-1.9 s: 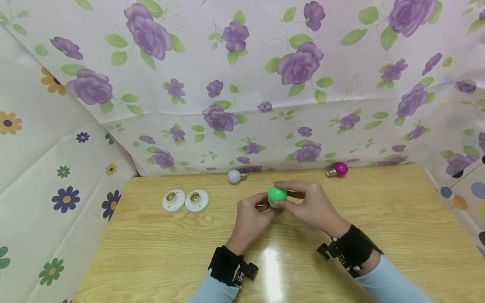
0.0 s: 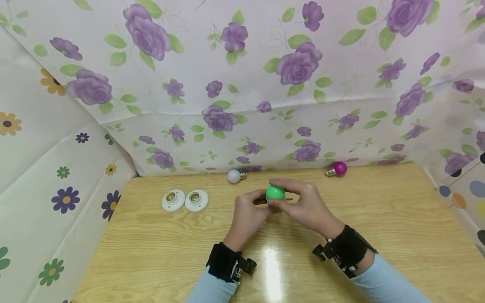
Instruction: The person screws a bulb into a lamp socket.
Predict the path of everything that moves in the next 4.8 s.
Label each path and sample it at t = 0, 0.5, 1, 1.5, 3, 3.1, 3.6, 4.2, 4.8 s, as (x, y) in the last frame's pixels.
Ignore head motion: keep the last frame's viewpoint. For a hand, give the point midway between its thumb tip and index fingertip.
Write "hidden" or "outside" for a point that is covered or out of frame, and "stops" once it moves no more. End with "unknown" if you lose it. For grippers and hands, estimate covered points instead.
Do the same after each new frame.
green light bulb: (275, 193) (270, 193) (270, 191) (272, 194) (342, 180) (344, 179) (359, 177) (369, 178) (374, 181)
white plug-in lamp socket: hidden (273, 203) (275, 201) (276, 204) (341, 191) (343, 191) (358, 189) (367, 190) (369, 192)
left hand: (274, 198) (270, 198) (269, 197) (271, 199) (243, 187) (242, 188) stops
right hand: (267, 192) (276, 191) (275, 198) (272, 204) (336, 191) (339, 191) (353, 189) (363, 189) (364, 193)

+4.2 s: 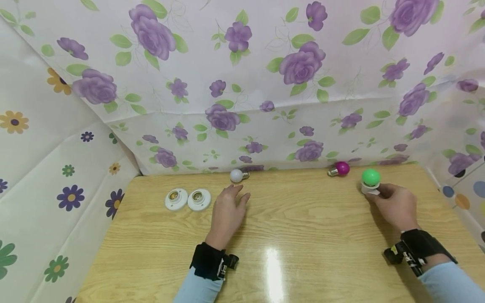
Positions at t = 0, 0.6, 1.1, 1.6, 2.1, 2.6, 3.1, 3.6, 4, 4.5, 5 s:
round white lamp socket: (199, 199) (199, 199) (199, 199) (199, 199) (201, 197) (203, 197) (209, 197) (210, 196) (213, 196) (237, 190) (255, 197)
left hand: (244, 189) (245, 191) (230, 187) (202, 190) (198, 193) (202, 194) (209, 194) (210, 197) (213, 196) (236, 189) (253, 195)
right hand: (365, 189) (367, 193) (371, 182) (336, 181) (319, 192) (317, 197) (317, 197) unknown

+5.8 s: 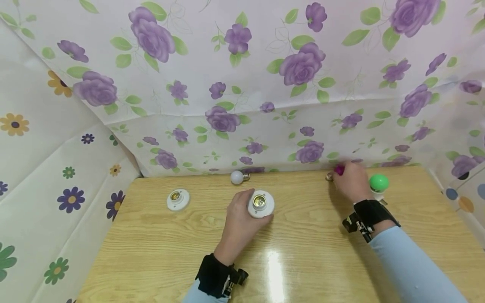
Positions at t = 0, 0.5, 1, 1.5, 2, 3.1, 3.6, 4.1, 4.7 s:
magenta light bulb: (339, 171) (334, 176) (334, 178) (313, 176) (292, 183) (275, 199) stops
round white lamp socket: (261, 204) (262, 207) (265, 209) (270, 210) stops
left hand: (259, 201) (260, 205) (264, 207) (269, 208) (272, 207) (276, 206) stops
right hand: (331, 170) (325, 174) (323, 177) (304, 174) (284, 184) (270, 200) (272, 196) stops

